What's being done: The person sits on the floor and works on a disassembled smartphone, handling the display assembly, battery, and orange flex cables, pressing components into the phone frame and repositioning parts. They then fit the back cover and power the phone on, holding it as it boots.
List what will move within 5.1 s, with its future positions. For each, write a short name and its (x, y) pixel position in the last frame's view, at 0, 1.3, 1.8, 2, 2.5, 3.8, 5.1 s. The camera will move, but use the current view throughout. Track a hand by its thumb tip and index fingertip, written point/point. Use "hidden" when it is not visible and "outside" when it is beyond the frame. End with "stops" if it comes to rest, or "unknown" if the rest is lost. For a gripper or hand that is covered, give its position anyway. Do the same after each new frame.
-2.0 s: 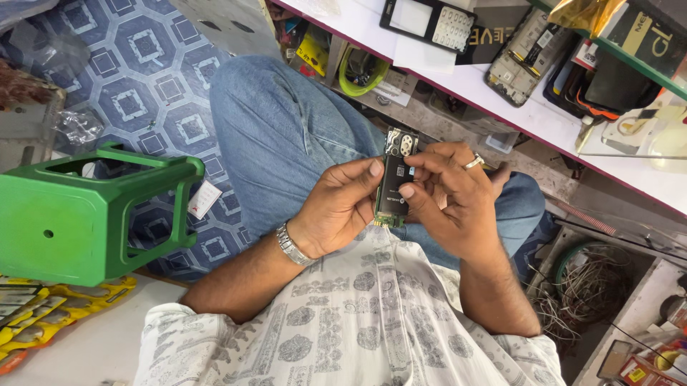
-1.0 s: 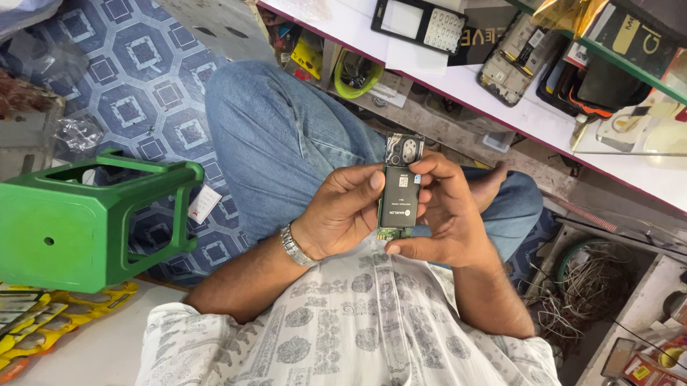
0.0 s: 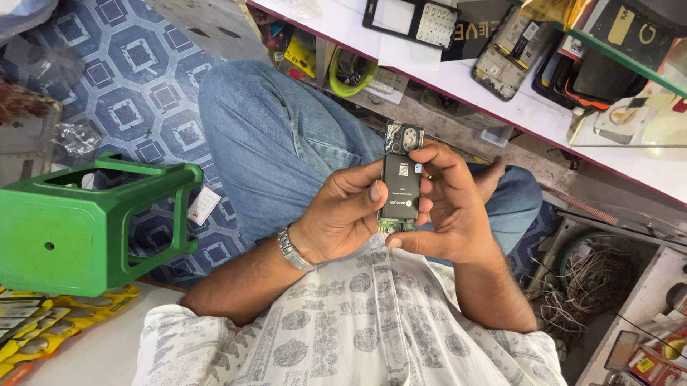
keypad phone circuit board with screen: (400, 177) (407, 188) (416, 188) (417, 187) (426, 178) (412, 271) (412, 192)
black phone battery: (401, 187) (407, 199) (416, 199) (418, 195) (429, 183) hidden hidden
left hand: (377, 186)/(414, 170) (378, 198)/(422, 179) (387, 195)/(431, 179) (390, 189)/(431, 178) (381, 169)/(431, 167) (404, 274)/(424, 259) (402, 187)/(417, 175)
right hand: (395, 249)/(415, 155) (399, 260)/(428, 169) (406, 262)/(438, 169) (409, 258)/(439, 167) (425, 244)/(444, 156) (435, 289)/(387, 223) (438, 196)/(396, 178)

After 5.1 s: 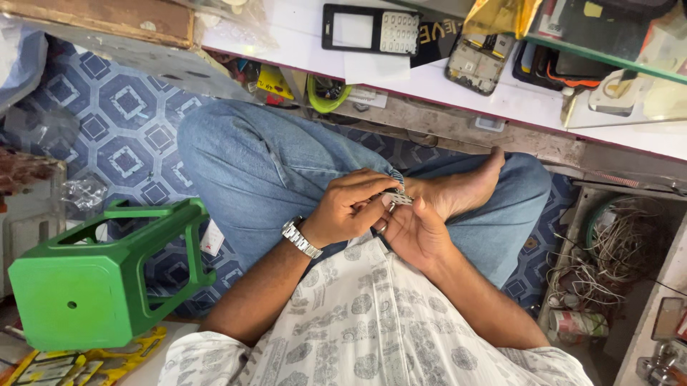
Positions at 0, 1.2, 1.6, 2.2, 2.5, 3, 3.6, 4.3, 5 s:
keypad phone circuit board with screen: (395, 200) (387, 195) (383, 193) (386, 192) (387, 192) (391, 180) (507, 140) (498, 147) (488, 147)
black phone battery: hidden hidden hidden hidden hidden hidden (495, 118) (511, 135) (499, 135)
left hand: (384, 197)/(396, 183) (383, 190)/(395, 182) (380, 190)/(391, 180) (381, 189)/(391, 180) (381, 189)/(392, 178) (360, 170)/(370, 144) (344, 147)/(362, 144) (351, 149)/(366, 144) (353, 149)/(368, 144)
right hand: (422, 200)/(379, 187) (405, 193)/(378, 186) (399, 193)/(376, 184) (402, 194)/(379, 185) (405, 195)/(378, 188) (432, 188)/(378, 175) (570, 173)/(492, 115) (560, 178)/(491, 122) (547, 177)/(496, 131)

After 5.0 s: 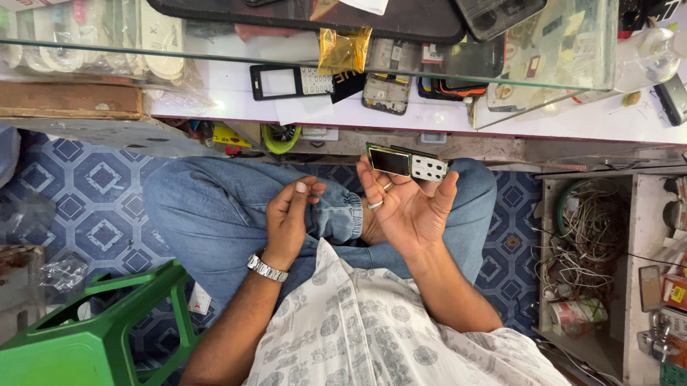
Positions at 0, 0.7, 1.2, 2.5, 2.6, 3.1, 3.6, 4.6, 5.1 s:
keypad phone circuit board with screen: (407, 163) (378, 175) (379, 174) (376, 172) (375, 172) (368, 172) (365, 171) (365, 174) (344, 221)
black phone battery: (412, 151) hidden hidden hidden hidden hidden hidden hidden (349, 222)
left hand: (301, 185)/(316, 178) (306, 192)/(310, 171) (310, 193)/(303, 163) (308, 183)/(304, 161) (308, 182)/(305, 160) (308, 182)/(305, 160) (309, 183)/(311, 166) (337, 208)/(349, 203) (316, 211)/(346, 211)
right hand: (456, 179)/(411, 148) (428, 183)/(362, 175) (424, 184)/(363, 159) (420, 177)/(359, 167) (418, 176)/(358, 165) (410, 175)/(353, 163) (407, 175)/(351, 164) (402, 174)/(350, 179) (358, 264)/(350, 200)

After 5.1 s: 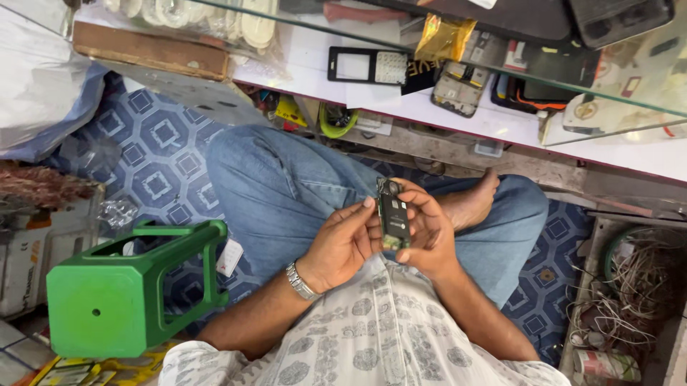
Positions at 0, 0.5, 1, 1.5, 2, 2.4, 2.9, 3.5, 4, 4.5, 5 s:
keypad phone circuit board with screen: (391, 214) (383, 233) (375, 227) (365, 228) (355, 221) (358, 220) (400, 201) (484, 231) (523, 233) (523, 160) (531, 0)
black phone battery: (395, 217) (387, 241) (381, 242) (377, 244) (597, 209) outside stops
left hand: (366, 200)/(395, 205) (377, 234)/(394, 217) (389, 237)/(388, 218) (380, 236)/(378, 217) (363, 227)/(366, 217) (366, 230)/(367, 207) (406, 219)/(400, 181) (361, 195)/(362, 165) (366, 185)/(365, 180) (368, 181)/(353, 191) (361, 187)/(355, 189)
right hand: (397, 259)/(401, 196) (398, 260)/(398, 216) (387, 239)/(384, 216) (390, 235)/(381, 219) (613, 248)/(645, 257) (670, 143)/outside (410, 220)/(402, 215) (511, 223)/(491, 223) (575, 225)/(553, 206) (570, 142)/(563, 112) outside

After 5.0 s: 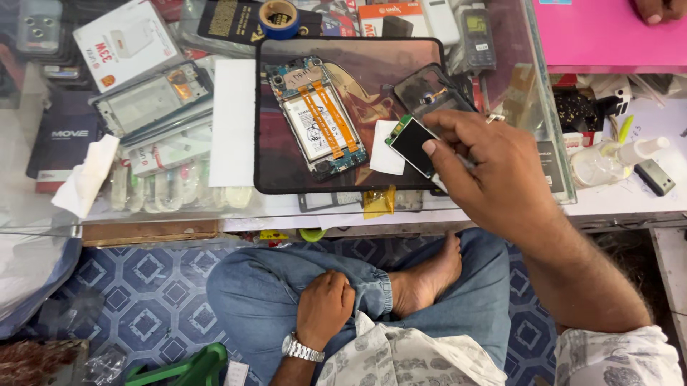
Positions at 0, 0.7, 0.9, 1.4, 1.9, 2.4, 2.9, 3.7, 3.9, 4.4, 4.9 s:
keypad phone circuit board with screen: (422, 152) (420, 154) (416, 154) (415, 158) (423, 168) stops
opened smartphone with orange flex cables: (318, 118) (318, 118) (318, 118) (318, 118) (305, 113) (299, 110) (301, 114) (372, 309) (377, 311) (383, 318) (384, 325)
left hand: (347, 285)/(342, 288) (349, 285)/(344, 286) (350, 285)/(344, 285) (353, 279)/(343, 286) (353, 280)/(340, 290) (354, 280)/(341, 291) (355, 281)/(342, 290) (363, 332)/(366, 304) (372, 327)/(372, 302) (386, 333)/(386, 306) (389, 336)/(390, 309)
right hand: (430, 147)/(427, 121) (416, 159)/(426, 130) (412, 160)/(423, 139) (388, 170)/(397, 149) (297, 147)/(324, 65) (290, 132)/(317, 92) (296, 118)/(293, 98) (385, 316)/(378, 291) (391, 318)/(381, 293) (404, 329)/(389, 298) (413, 344)/(394, 315)

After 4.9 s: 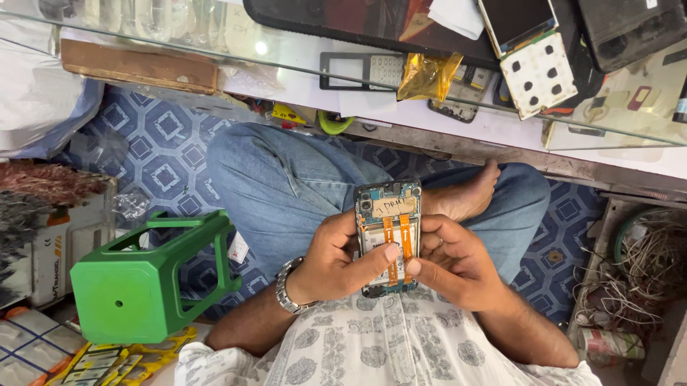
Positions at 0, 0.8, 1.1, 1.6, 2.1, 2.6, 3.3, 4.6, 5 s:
opened smartphone with orange flex cables: (389, 238) (390, 239) (376, 245) (357, 246) (356, 244) (355, 246) (372, 290) (386, 321) (386, 320)
small sensor with short flex cable: outside outside outside outside outside outside (448, 257) hidden hidden
left hand: (390, 252)/(401, 224) (396, 253)/(400, 233) (382, 252)/(389, 234) (362, 251)/(368, 237) (361, 249)/(366, 236) (361, 251)/(366, 238) (371, 305)/(370, 211) (384, 346)/(387, 233) (385, 344)/(389, 234)
right hand: (415, 265)/(403, 231) (403, 271)/(399, 252) (512, 238)/(526, 220) outside outside outside (461, 260)/(456, 255) (426, 286)/(405, 275) (425, 286)/(398, 272)

